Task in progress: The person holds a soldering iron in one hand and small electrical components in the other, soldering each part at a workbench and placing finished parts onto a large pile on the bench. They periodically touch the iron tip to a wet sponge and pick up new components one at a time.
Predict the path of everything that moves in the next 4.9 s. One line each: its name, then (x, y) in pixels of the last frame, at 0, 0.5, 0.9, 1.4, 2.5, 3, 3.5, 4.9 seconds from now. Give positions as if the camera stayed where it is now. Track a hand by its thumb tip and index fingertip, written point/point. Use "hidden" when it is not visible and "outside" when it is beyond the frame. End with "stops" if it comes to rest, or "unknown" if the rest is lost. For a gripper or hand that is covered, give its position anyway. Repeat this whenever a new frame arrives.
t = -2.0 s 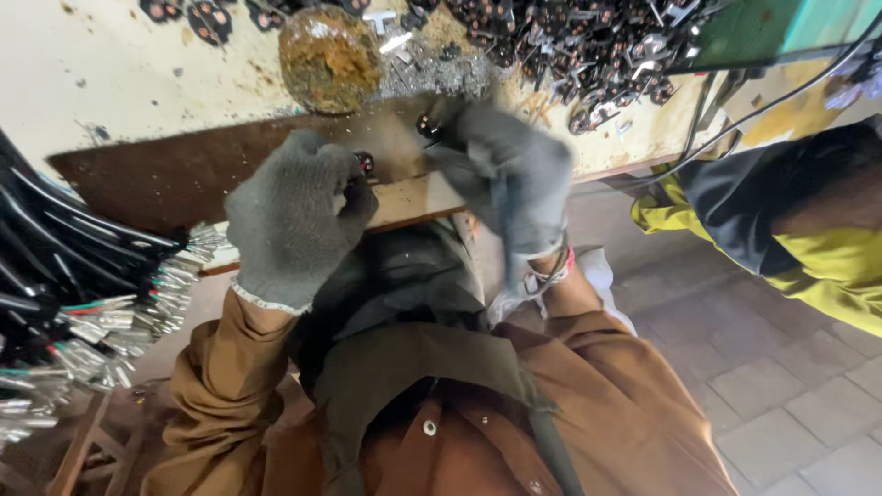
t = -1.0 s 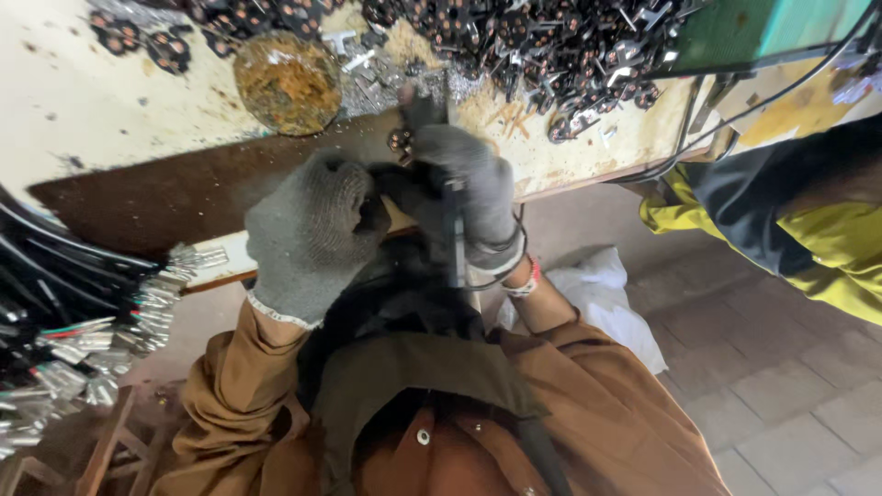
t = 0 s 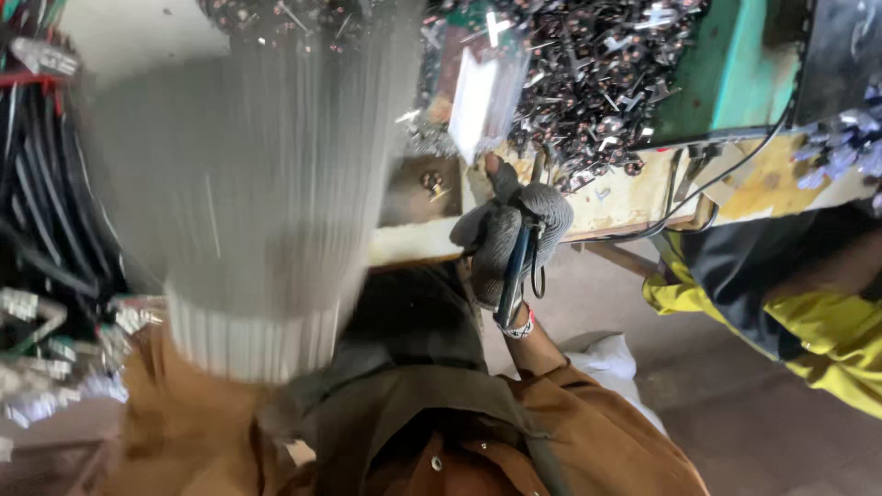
blue-handled soldering iron: (524, 237) (511, 234) (546, 248) (488, 274) (488, 264) (488, 276) (472, 282) (486, 238)
black cable with metal plug: hidden (42, 261) (446, 270) (387, 260) (383, 265) (395, 262) (391, 260) (303, 207)
left hand: (346, 309)/(354, 281) (228, 294)/(216, 273) (388, 312)/(393, 291) (378, 269)/(377, 261) (374, 267)/(374, 261) (378, 266)/(377, 253) (386, 271)/(382, 259) (318, 176)/(312, 173)
right hand: (498, 209)/(505, 202) (490, 209)/(505, 202) (479, 230)/(480, 224) (422, 260)/(430, 243) (411, 270)/(433, 224) (407, 277)/(425, 258) (400, 278)/(413, 251) (428, 228)/(451, 195)

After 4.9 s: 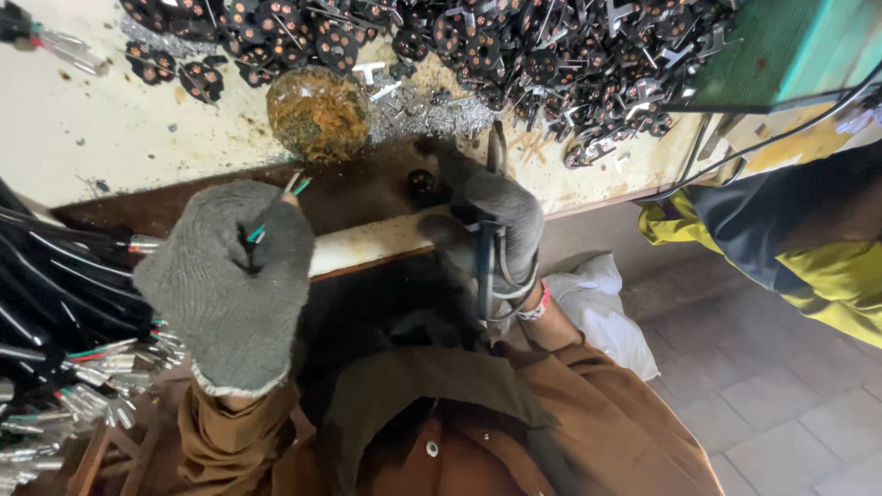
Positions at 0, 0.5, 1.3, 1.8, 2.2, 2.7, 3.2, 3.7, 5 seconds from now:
blue-handled soldering iron: (488, 227) (476, 222) (489, 262) (464, 268) (450, 277) (453, 269) (455, 270) (458, 261) (573, 287)
black cable with metal plug: (267, 223) (238, 166) (369, 207) (380, 208) hidden hidden hidden hidden hidden
round black connector: (420, 182) (419, 176) (386, 201) (387, 198) (385, 193) (388, 197) (385, 193) (387, 195) (370, 212)
left hand: (279, 179)/(271, 180) (255, 161)/(237, 165) (366, 208)/(367, 203) (371, 210)/(371, 207) (384, 222)/(380, 207) (381, 216)/(383, 201) (386, 217)/(380, 211) (382, 209)/(374, 208) (364, 218)/(362, 214)
right hand: (420, 216)/(445, 178) (416, 196)/(429, 168) (440, 233)/(443, 216) (439, 268)/(443, 239) (433, 281)/(432, 281) (425, 263)/(429, 247) (432, 273)/(437, 265) (426, 251)/(435, 232) (524, 261)/(505, 249)

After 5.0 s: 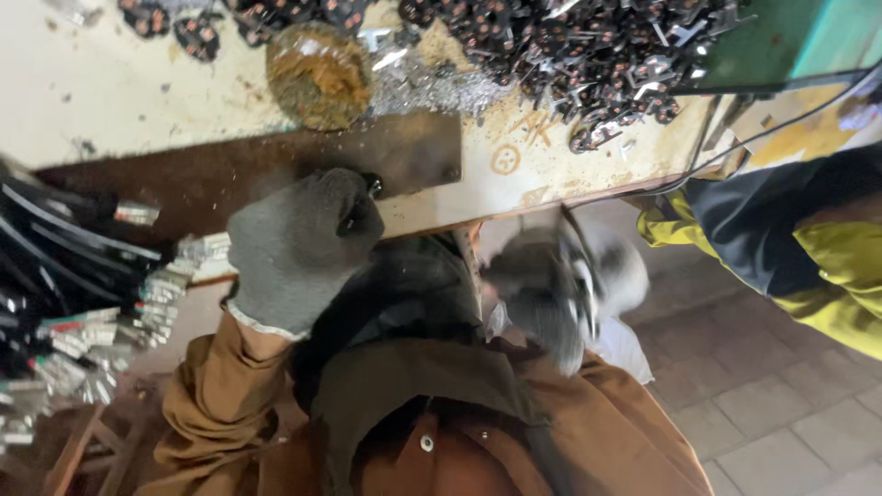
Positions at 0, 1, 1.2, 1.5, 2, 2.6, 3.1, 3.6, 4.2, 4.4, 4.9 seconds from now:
blue-handled soldering iron: (576, 276) (470, 230) (430, 216) (446, 194) (511, 228) (503, 208) (472, 236) (487, 229) (491, 217) (515, 220) (506, 221)
black cable with metal plug: hidden hidden hidden hidden (365, 211) (361, 214) (358, 217) (367, 226) (385, 208) (276, 164) (267, 168)
round black connector: (371, 185) (381, 186) (383, 186) (387, 186) (393, 185) (357, 184) (372, 176) (358, 181) (374, 177) (236, 111) (224, 99)
left hand: (364, 197)/(362, 193) (370, 196)/(368, 192) (373, 198)/(360, 199) (372, 198)/(357, 200) (385, 200)/(379, 197) (355, 197)/(347, 194) (366, 233)/(360, 209) (361, 239)/(366, 224) (379, 220)/(376, 211) (287, 149)/(280, 141) (292, 152)/(283, 137)
right hand: (527, 248)/(507, 236) (458, 217)/(452, 214) (402, 193)/(407, 176) (400, 187)/(422, 160) (457, 223)/(466, 215) (414, 201)/(439, 167) (392, 230)/(400, 210) (413, 245)/(421, 210) (403, 217)/(420, 203) (441, 189)/(441, 170) (444, 197)/(437, 175)

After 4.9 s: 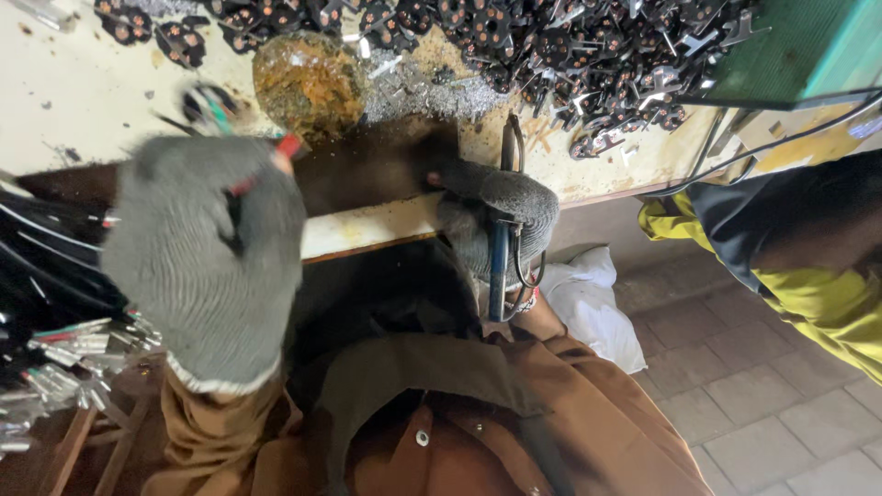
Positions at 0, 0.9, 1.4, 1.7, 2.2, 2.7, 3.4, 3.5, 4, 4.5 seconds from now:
blue-handled soldering iron: (503, 223) (450, 223) (448, 224) (449, 224) (455, 219) (465, 253) (461, 254) (463, 249) (455, 263) (453, 256)
black cable with metal plug: (255, 176) (382, 215) (383, 214) (382, 197) (376, 189) (378, 186) (382, 186) (384, 186) hidden hidden
round black connector: (208, 106) (399, 177) (396, 181) (388, 175) stops
left hand: (282, 158)/(271, 145) (355, 223)/(362, 200) (372, 219)/(377, 201) (379, 205)/(372, 187) (377, 194)/(371, 182) (378, 189)/(376, 182) (382, 193)/(379, 189) stops
right hand: (440, 197)/(434, 176) (413, 205)/(425, 183) (408, 209)/(417, 187) (406, 214)/(422, 189) (397, 211)/(426, 180) (430, 263)/(439, 228) (426, 257)/(439, 224) (428, 245)/(440, 221) (436, 265)/(435, 246) (422, 248)/(433, 235)

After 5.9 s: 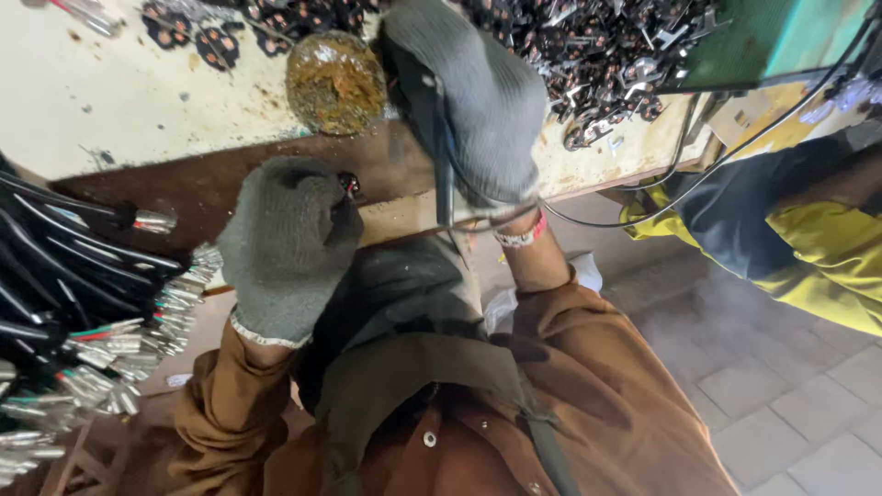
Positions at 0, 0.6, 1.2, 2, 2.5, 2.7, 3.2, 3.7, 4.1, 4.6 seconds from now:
blue-handled soldering iron: (442, 117) (436, 241) (521, 202) (486, 219) (472, 215) (472, 206) (483, 215) (481, 264) (473, 261) (472, 261)
black cable with metal plug: (342, 193) (344, 193) (384, 200) (401, 235) (395, 200) (392, 198) (395, 203) stops
round black connector: (347, 183) (348, 185) (394, 186) (419, 232) (406, 185) stops
left hand: (342, 200)/(339, 189) (344, 193)/(341, 188) (386, 200)/(389, 194) (401, 244)/(399, 216) (389, 207)/(393, 194) (386, 212)/(392, 194) (394, 203)/(397, 196) stops
right hand: (397, 120)/(425, 74) (434, 208)/(431, 190) (455, 175)/(472, 152) (426, 253)/(432, 204) (412, 213)/(435, 178) (415, 203)/(434, 175) (424, 197)/(441, 175) (446, 259)/(455, 228) (439, 268)/(448, 236) (441, 264)/(448, 235)

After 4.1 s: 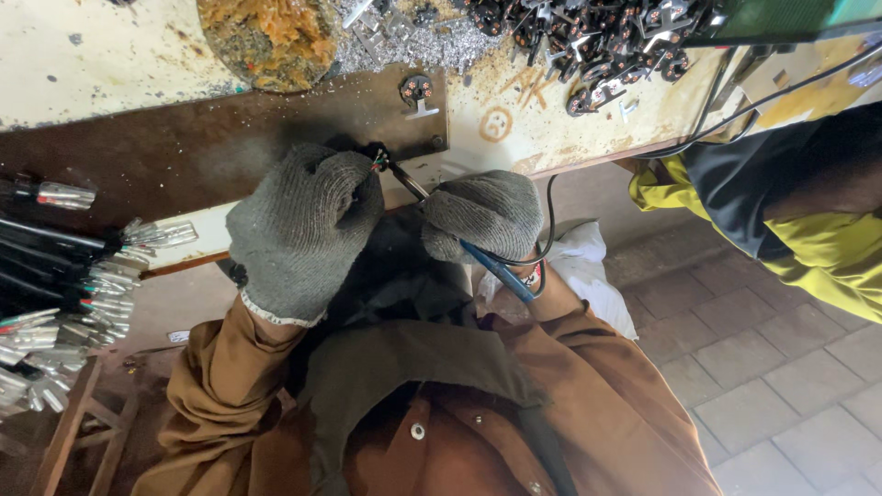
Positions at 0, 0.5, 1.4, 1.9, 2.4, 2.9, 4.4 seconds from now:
blue-handled soldering iron: (459, 237) (460, 237) (518, 184) (511, 181) (488, 173) (496, 166) (489, 154)
black cable with metal plug: (372, 168) (373, 168) (352, 165) (342, 165) (357, 163) (358, 163) hidden
round black connector: (376, 154) (377, 154) (361, 151) (354, 150) (368, 151) (367, 151) hidden
left hand: (364, 173)/(365, 166) (366, 174)/(364, 168) (352, 172)/(349, 165) (346, 165)/(342, 161) (360, 167)/(355, 163) (359, 171)/(356, 163) (87, 225)/(50, 191)
right hand: (422, 244)/(431, 209) (426, 239)/(434, 207) (469, 179)/(481, 179) (429, 173)/(460, 150) (432, 156)/(445, 140) (396, 156)/(413, 112) (440, 150)/(459, 119)

